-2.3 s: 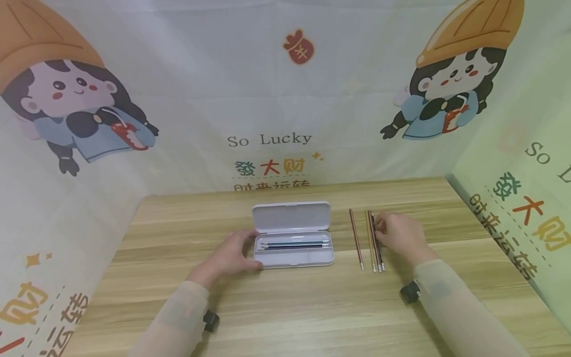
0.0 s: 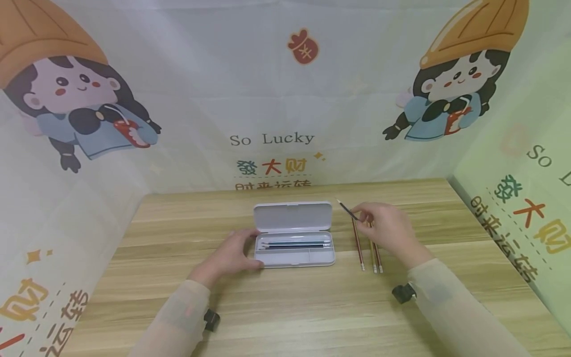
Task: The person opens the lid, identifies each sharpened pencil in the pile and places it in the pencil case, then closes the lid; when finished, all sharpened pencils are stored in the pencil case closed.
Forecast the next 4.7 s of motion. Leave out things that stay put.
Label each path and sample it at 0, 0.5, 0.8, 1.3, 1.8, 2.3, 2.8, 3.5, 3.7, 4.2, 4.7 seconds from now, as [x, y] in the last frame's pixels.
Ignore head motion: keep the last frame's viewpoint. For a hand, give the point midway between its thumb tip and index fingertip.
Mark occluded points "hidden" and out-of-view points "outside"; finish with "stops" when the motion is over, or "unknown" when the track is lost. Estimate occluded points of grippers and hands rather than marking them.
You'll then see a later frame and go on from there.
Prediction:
black sharpened pencil: [360, 222] [344, 230] [330, 234] [314, 240] [300, 244] stops
right hand: [344, 215] [327, 223] [315, 228] [299, 233] [288, 238] [283, 238] [279, 239] [289, 228] [296, 215] [312, 197] [315, 203]

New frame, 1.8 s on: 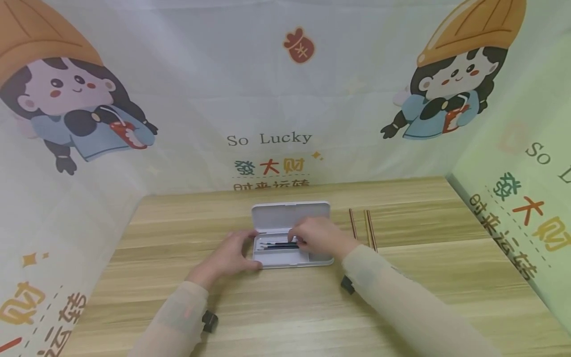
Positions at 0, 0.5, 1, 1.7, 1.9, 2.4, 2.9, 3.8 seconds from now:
right hand: [287, 238] [281, 238] [278, 239] [287, 228] [294, 215] [310, 196] [313, 203] [315, 211]

